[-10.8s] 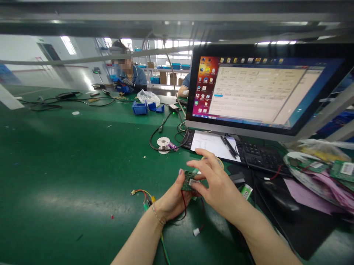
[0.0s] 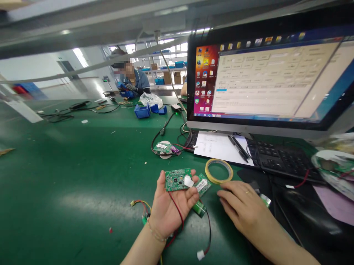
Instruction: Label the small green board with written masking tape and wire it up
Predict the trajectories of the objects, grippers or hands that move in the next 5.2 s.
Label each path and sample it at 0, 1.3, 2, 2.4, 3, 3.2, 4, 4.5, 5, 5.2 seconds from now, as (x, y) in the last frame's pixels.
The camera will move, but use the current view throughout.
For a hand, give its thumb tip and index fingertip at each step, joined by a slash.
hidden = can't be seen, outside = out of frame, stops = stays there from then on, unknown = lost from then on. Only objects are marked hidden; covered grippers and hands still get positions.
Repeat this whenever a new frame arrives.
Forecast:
small green circuit board with red lead: (178, 180) (179, 180) (181, 182) (183, 183) (182, 183) (181, 183) (182, 185) (189, 190) (193, 193) (194, 194)
green circuit board with barcode label: (202, 185) (233, 199) (230, 208) (233, 208) (236, 208) (235, 208) (234, 207) (230, 214) (218, 239) (216, 237)
left hand: (167, 171)/(193, 171) (167, 172)/(194, 172) (171, 173)/(196, 174) (172, 173)/(199, 176) (186, 186)/(196, 179) (189, 188)/(195, 178) (194, 194)/(196, 183) (202, 199)/(203, 188) (206, 204)/(204, 197) (206, 203)/(204, 197)
right hand: (225, 198)/(219, 195) (236, 207)/(239, 189) (236, 222)/(232, 197) (235, 222)/(234, 196) (237, 222)/(237, 196) (237, 223)/(235, 197) (237, 222)/(235, 195) (235, 229)/(232, 202) (226, 259)/(217, 220) (224, 257)/(214, 219)

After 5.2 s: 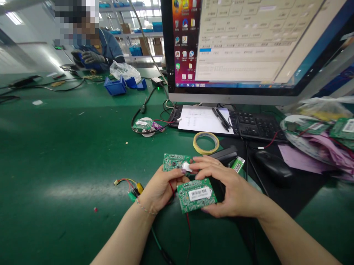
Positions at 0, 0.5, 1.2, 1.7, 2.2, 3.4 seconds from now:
green circuit board with barcode label: (196, 195) (197, 194) (199, 194) (199, 194) (200, 194) (187, 208)
left hand: (188, 170)/(187, 165) (165, 151)/(191, 160) (167, 151)/(193, 158) (167, 152)/(194, 158) (166, 152)/(195, 159) (170, 155)/(201, 162)
right hand: (204, 209)/(196, 181) (204, 208)/(197, 180) (204, 207)/(199, 179) (205, 207)/(199, 179) (206, 208)/(199, 180) (196, 214)/(188, 195)

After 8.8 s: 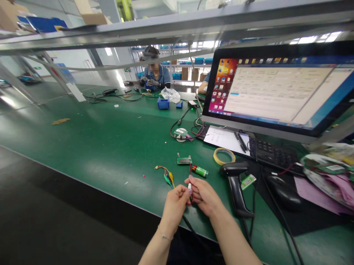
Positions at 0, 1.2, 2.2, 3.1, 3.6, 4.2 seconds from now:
small green circuit board with red lead: (184, 160) (185, 161) (163, 154) stops
roll of yellow masking tape: (224, 157) (224, 157) (226, 157) (208, 198) (215, 200) (186, 204)
black handheld barcode scanner: (236, 187) (242, 175) (264, 194) stops
green battery with wire lead: (200, 171) (200, 171) (202, 170) (176, 158) stops
left hand: (192, 189)/(189, 197) (177, 166)/(175, 159) (196, 162)/(198, 153) (210, 182)/(206, 180) (201, 189)/(197, 180) (197, 194)/(192, 210)
right hand: (190, 174)/(186, 183) (212, 174)/(211, 169) (229, 172)/(227, 160) (215, 195)/(207, 176) (218, 171)/(217, 180) (219, 176)/(218, 180)

